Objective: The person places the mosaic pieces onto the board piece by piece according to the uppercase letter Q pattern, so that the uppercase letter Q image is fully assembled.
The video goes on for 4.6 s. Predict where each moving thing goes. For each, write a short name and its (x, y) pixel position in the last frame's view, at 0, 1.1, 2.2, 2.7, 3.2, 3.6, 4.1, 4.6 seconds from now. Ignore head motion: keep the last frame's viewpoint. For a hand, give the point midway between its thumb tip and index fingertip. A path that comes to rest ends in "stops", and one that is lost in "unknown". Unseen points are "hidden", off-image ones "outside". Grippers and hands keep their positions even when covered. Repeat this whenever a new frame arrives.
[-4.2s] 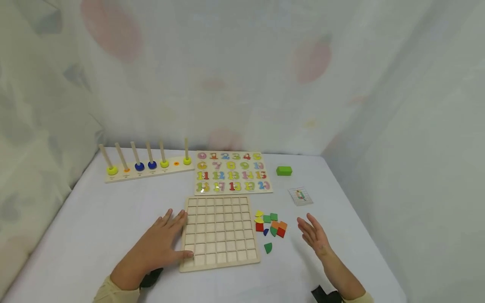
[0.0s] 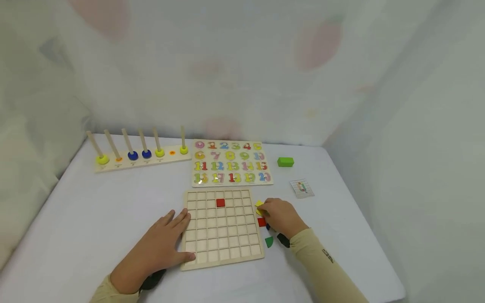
yellow quarter-circle tile: (260, 214) (260, 213) (210, 204) stops
right hand: (255, 216) (257, 216) (208, 210) (248, 199) (276, 221) (280, 224) (259, 227) (258, 230)

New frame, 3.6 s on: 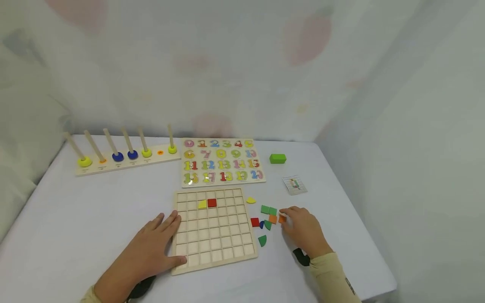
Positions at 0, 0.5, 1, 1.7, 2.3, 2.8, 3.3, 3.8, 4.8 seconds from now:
yellow quarter-circle tile: (251, 200) (251, 200) (251, 200) (251, 200) (251, 200) (251, 200) (251, 200) (252, 199) (228, 204)
right hand: (274, 221) (253, 225) (252, 228) (256, 221) (274, 225) (270, 224) (266, 219) (243, 203) (223, 207)

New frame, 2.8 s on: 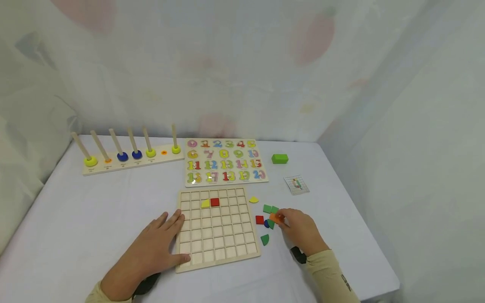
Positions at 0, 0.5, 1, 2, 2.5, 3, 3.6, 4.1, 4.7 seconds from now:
yellow quarter-circle tile: (254, 200) (254, 200) (254, 198) (231, 204) (224, 201) stops
orange square tile: (279, 220) (280, 219) (280, 219) (280, 219) (280, 219) (280, 219) (280, 219) (281, 215) (241, 215)
right hand: (272, 223) (268, 218) (245, 202) (226, 206) (221, 209) (261, 217) (278, 222) (270, 218) (237, 219)

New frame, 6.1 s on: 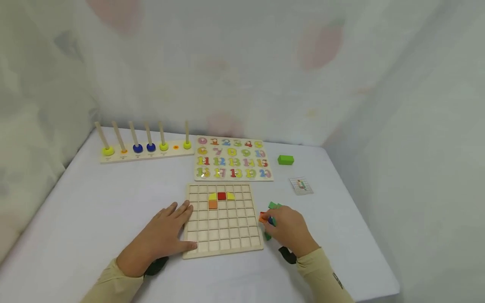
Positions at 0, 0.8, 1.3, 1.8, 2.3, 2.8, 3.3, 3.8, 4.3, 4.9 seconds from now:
orange square tile: (263, 219) (214, 212) stops
green square tile: (272, 205) (272, 205) (272, 205) (272, 205) (272, 205) (268, 202) (231, 202) stops
green square tile: (279, 208) (279, 208) (279, 208) (279, 208) (281, 207) (274, 204) (239, 203) (234, 211) stops
right hand: (257, 223) (215, 221) (253, 219) (276, 213) (275, 214) (263, 208) (228, 207) (224, 218) (229, 212) (269, 224)

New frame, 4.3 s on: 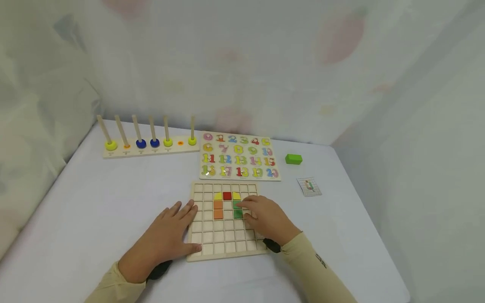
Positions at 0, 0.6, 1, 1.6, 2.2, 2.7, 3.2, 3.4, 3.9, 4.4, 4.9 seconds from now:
red square tile: (272, 218) (272, 218) (270, 218) (228, 224) stops
green quarter-circle tile: (282, 223) (282, 223) (282, 223) (282, 223) (281, 222) (281, 221) (282, 221) (276, 222) (238, 221) stops
right hand: (234, 214) (276, 228) (267, 222) (225, 232) (270, 217) (276, 226) (277, 226) (271, 227) (235, 225) (241, 226) (270, 240)

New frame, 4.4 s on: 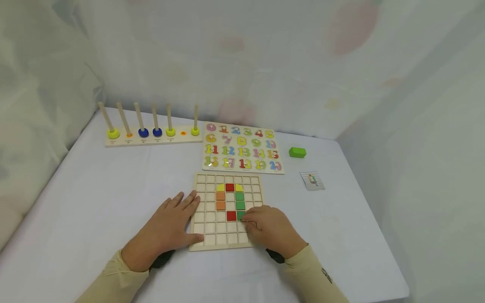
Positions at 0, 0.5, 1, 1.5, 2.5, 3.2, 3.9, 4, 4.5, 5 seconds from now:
green quarter-circle tile: (277, 231) (277, 230) (253, 233) (228, 239) (222, 228) (222, 229) (220, 216) stops
right hand: (242, 219) (271, 234) (246, 234) (221, 243) (216, 235) (217, 233) (217, 225) (219, 226) (215, 227) (230, 218)

